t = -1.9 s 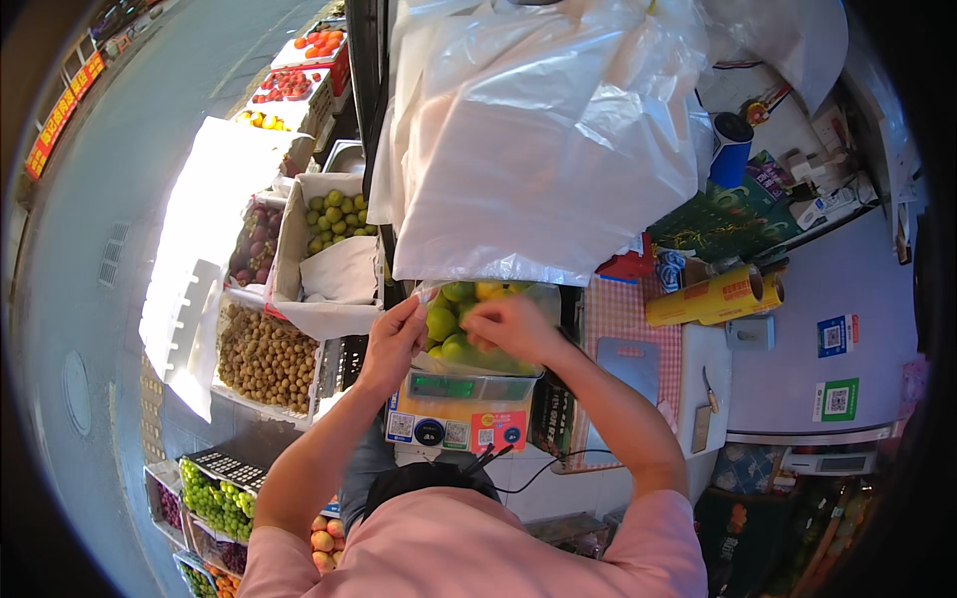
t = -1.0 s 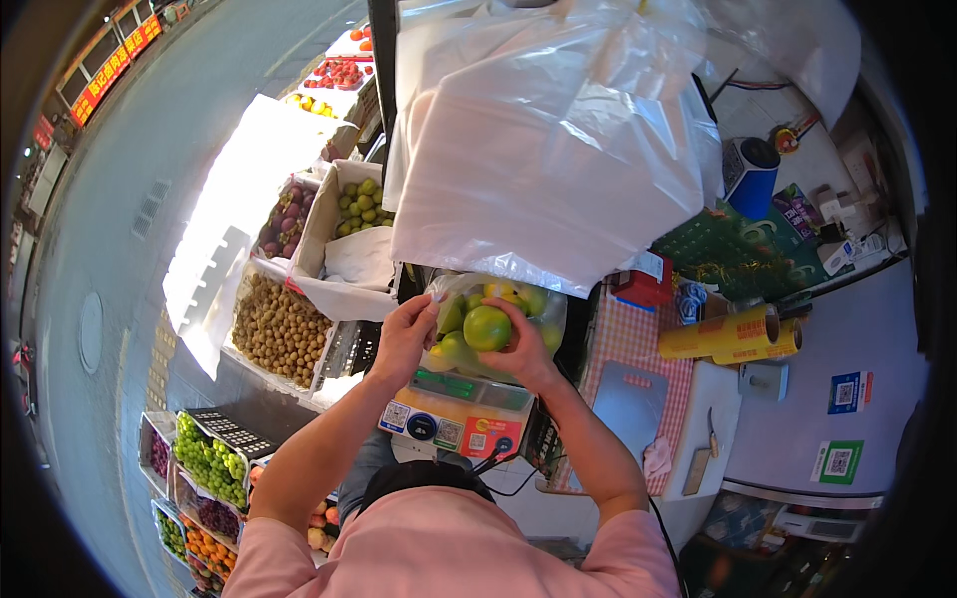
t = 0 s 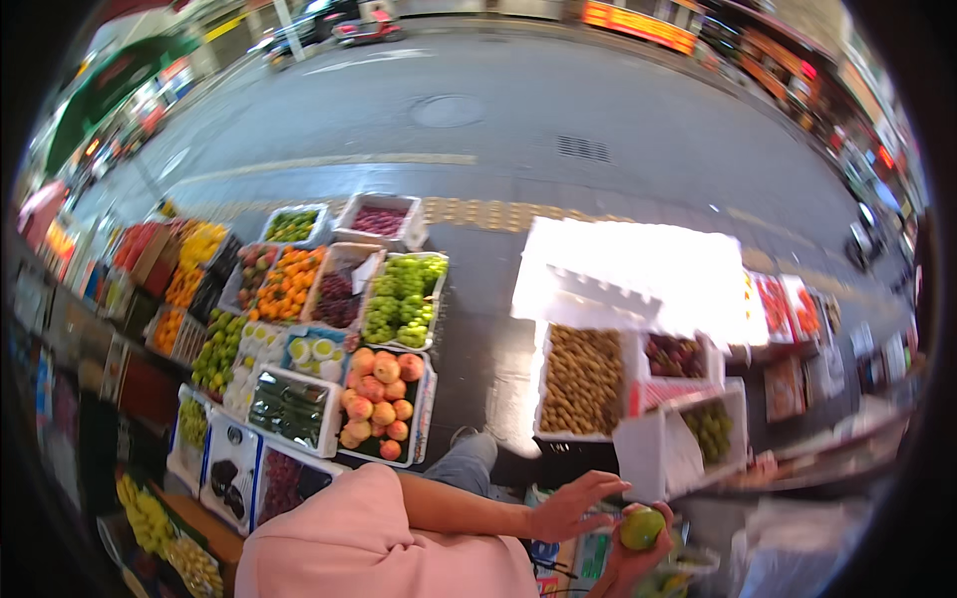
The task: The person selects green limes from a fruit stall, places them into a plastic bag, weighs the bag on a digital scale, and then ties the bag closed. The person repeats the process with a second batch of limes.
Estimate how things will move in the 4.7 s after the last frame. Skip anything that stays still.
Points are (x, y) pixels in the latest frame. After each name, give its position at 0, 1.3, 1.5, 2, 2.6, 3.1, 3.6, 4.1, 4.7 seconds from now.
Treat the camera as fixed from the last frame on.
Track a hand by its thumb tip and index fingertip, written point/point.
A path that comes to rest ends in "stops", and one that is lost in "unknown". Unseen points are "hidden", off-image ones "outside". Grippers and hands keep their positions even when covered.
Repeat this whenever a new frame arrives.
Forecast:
green lime: (641, 528) (431, 68) (426, 66) (384, 32) (282, 69) (224, 112) (184, 161) (164, 234) (193, 334)
left hand: (611, 515)/(627, 483) (374, 262)/(367, 273) (373, 289)/(373, 301) (365, 115)/(362, 120) (357, 188)/(360, 193) (280, 171)/(284, 174) (294, 174)/(300, 173) (220, 220)/(225, 225) (192, 262)/(197, 263)
right hand: (672, 526)/(662, 502) (443, 67)/(428, 78) (436, 63)/(423, 75) (387, 25)/(382, 33) (279, 74)/(282, 80) (226, 121)/(227, 126) (183, 176)/(186, 178) (163, 255)/(172, 250) (204, 342)/(203, 340)

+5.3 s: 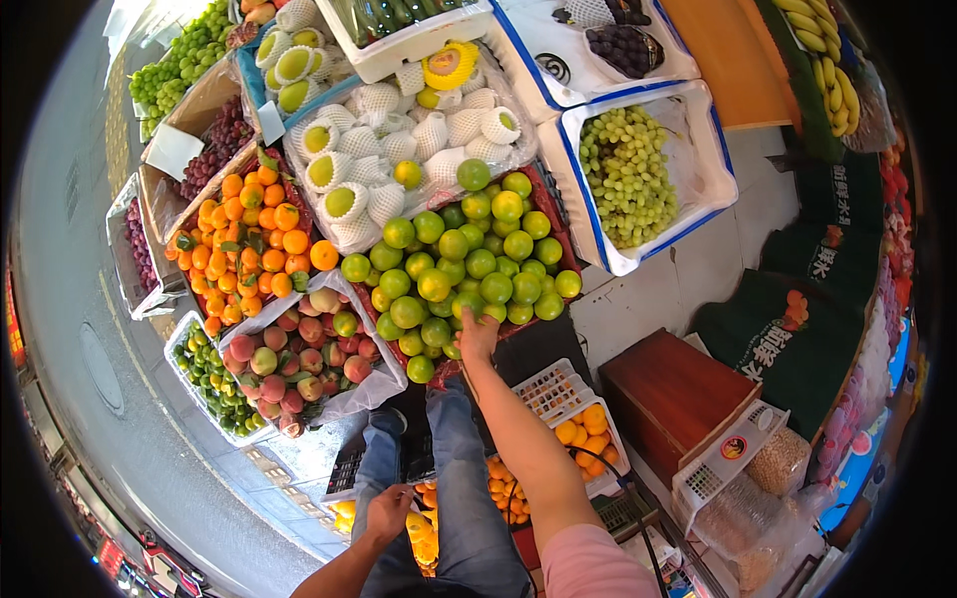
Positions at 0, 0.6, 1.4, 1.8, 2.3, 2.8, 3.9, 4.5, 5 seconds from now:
yellow-green lime: hidden (569, 285) (510, 255) (482, 330) (425, 421) (422, 438) (414, 466) (253, 574) outside
green lime with orange patch: hidden hidden hidden hidden hidden hidden (525, 277) (182, 593) hidden
left hand: (410, 493)/(408, 489) (411, 486)/(409, 482) (443, 448)/(440, 443) (468, 326)/(478, 327) (437, 417)/(427, 408) (435, 436)/(424, 428) (427, 461)/(416, 451) (231, 575)/(244, 548) outside/(156, 593)
right hand: (475, 311)/(475, 307) (543, 258)/(547, 260) (502, 272)/(520, 242) (480, 352)/(487, 301) (553, 287)/(572, 288) (541, 262)/(563, 256) (544, 262)/(526, 255) outside/(155, 561) unknown

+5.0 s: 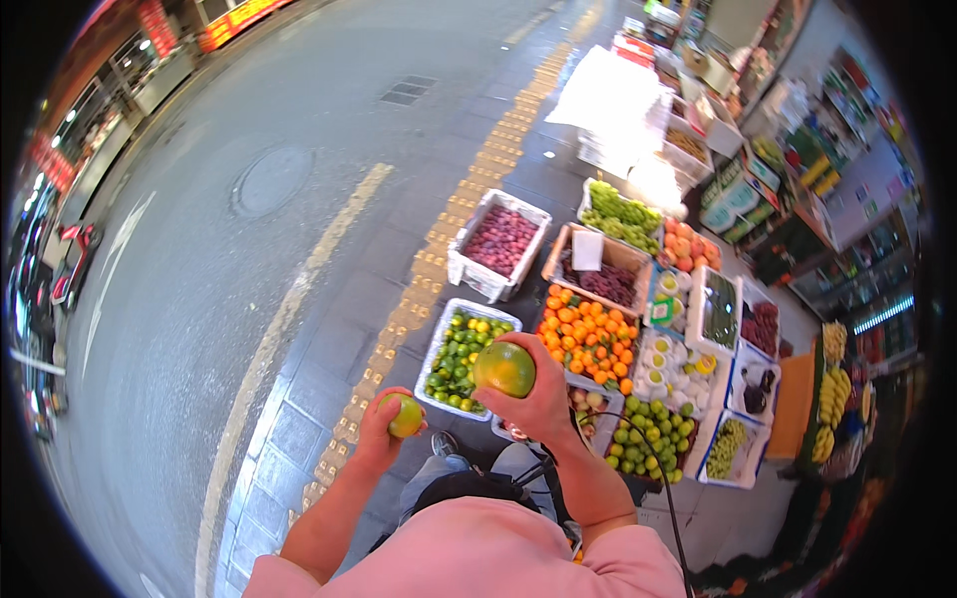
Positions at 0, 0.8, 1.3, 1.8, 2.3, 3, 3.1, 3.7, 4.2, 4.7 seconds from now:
yellow-green lime: (402, 416) (425, 474) (540, 514) (575, 502) (579, 489) (374, 353) (317, 326) (248, 210) (336, 84) (485, 22)
green lime with orange patch: (504, 371) (585, 371) (650, 427) hidden hidden hidden hidden hidden hidden hidden
dark green lime: hidden hidden hidden (656, 409) (693, 403) (473, 336) (403, 320) (295, 185) (383, 54) (511, 6)
left hand: (395, 400)/(409, 395) (426, 456)/(426, 460) (543, 497)/(536, 503) (578, 485)/(566, 493) (588, 484)/(573, 483) (353, 336)/(383, 334) (294, 316)/(326, 309) (234, 208)/(261, 207) (328, 78)/(346, 84) (481, 14)/(490, 26)
right hand: (479, 391)/(502, 346) (596, 369)/(587, 365) (644, 430)/(655, 425) (645, 411)/(655, 402) (692, 407)/(687, 391) (505, 322)/(462, 318) (428, 303)/(395, 301) (314, 164)/(284, 186) (387, 52)/(387, 51) (500, 12)/(514, 0)

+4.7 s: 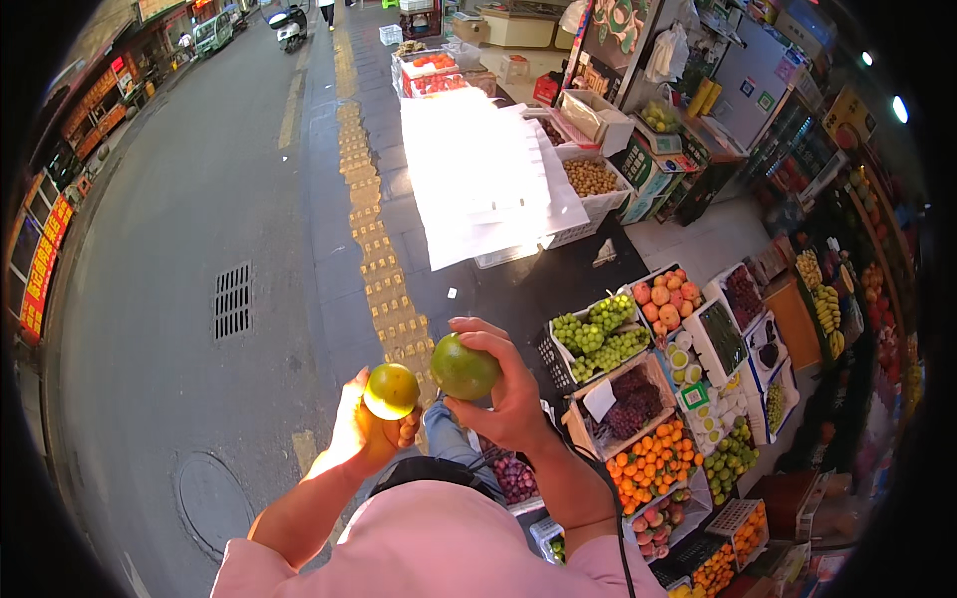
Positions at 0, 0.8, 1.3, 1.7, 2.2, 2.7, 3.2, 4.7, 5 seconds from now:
yellow-green lime: (390, 390) (530, 223) (598, 230) (614, 254) (619, 252) (644, 319) (652, 409) (662, 421) (659, 423)
dark green lime: (465, 365) (619, 328) (631, 478) (619, 491) (595, 494) (629, 513) (673, 509) (731, 448) hidden
left hand: (358, 367)/(409, 392) (539, 211)/(543, 224) (610, 226)/(606, 237) (627, 253)/(620, 262) (632, 252)/(625, 259) (653, 317)/(646, 321) (654, 419)/(650, 408) (658, 429)/(667, 414) (657, 432)/(663, 416)
right hand: (453, 400)/(464, 341) (619, 322)/(622, 328) (644, 484)/(635, 482) (629, 496)/(621, 497) (605, 498)/(596, 500) (638, 519)/(630, 516) (678, 506)/(674, 511) (725, 446)/(729, 449) (716, 442)/(722, 446)

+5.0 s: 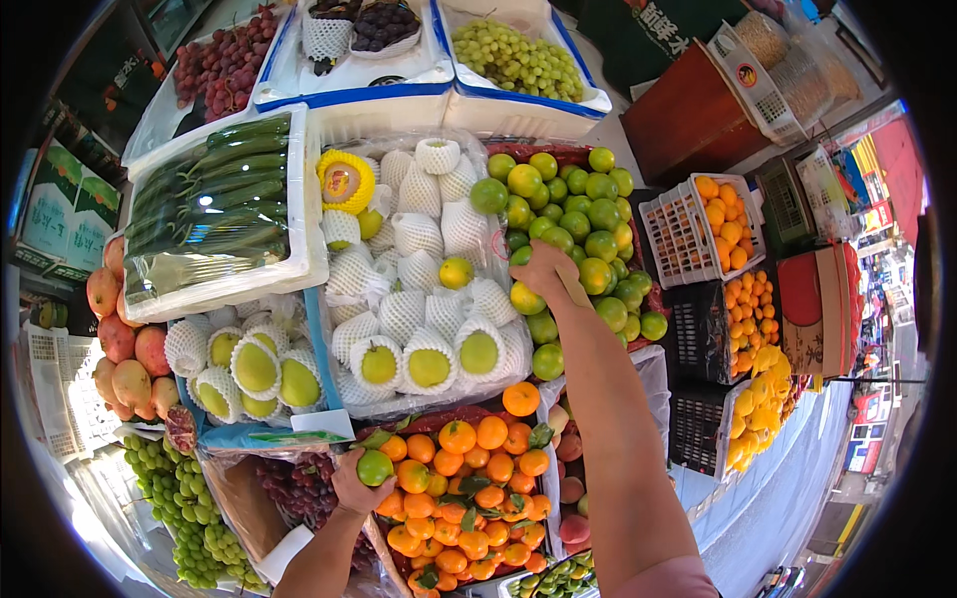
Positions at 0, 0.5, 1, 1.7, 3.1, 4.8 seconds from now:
yellow-green lime: (374, 468) (378, 469) (392, 463) (365, 565) hidden hidden
green lime: hidden (518, 209) (548, 211) outside hidden hidden
left hand: (394, 478)/(361, 449) (399, 480)/(365, 452) (411, 473)/(377, 443) (382, 574)/(354, 550) unknown
right hand: (512, 272)/(534, 244) (517, 228)/(521, 195) (541, 225)/(551, 194) (784, 552)/outside unknown

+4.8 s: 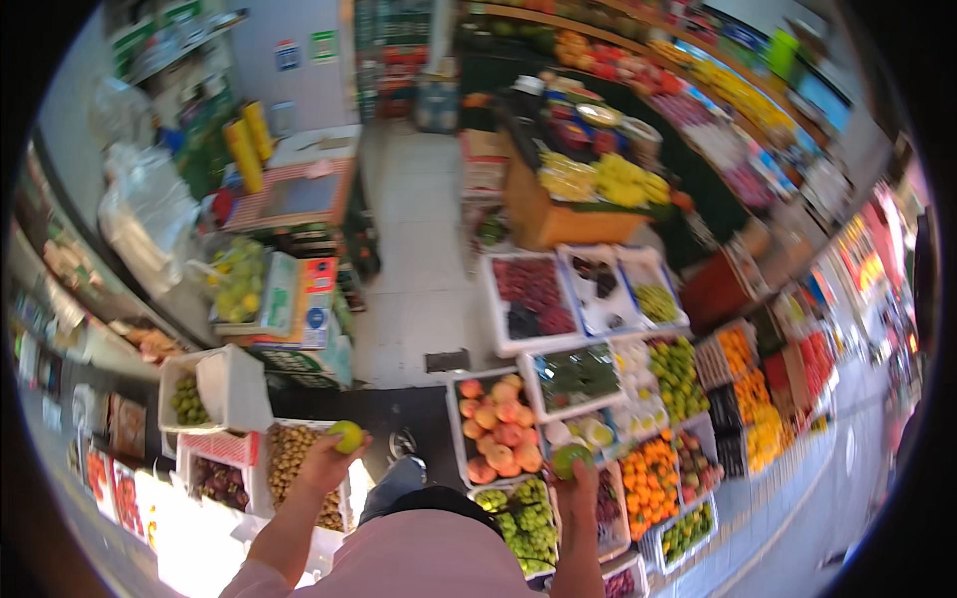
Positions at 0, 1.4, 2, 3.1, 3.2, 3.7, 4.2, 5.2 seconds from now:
yellow-green lime: (345, 437) (204, 264) (204, 266) (209, 247) (207, 241) (214, 253) (230, 273) (221, 251)
green lime: (570, 460) (245, 252) (231, 265) hidden hidden hidden hidden hidden
left hand: (336, 438)/(349, 430) (202, 264)/(207, 271) (199, 266)/(202, 270) (210, 252)/(210, 267) (212, 254)/(204, 271) (216, 271)/(216, 285) stops
right hand: (578, 461)/(569, 451) (241, 256)/(244, 258) (239, 265)/(230, 268) (216, 256)/(203, 258) (212, 248)/(202, 252) (212, 258)/(212, 260) (237, 280)/(224, 278) (219, 228)/(218, 219)

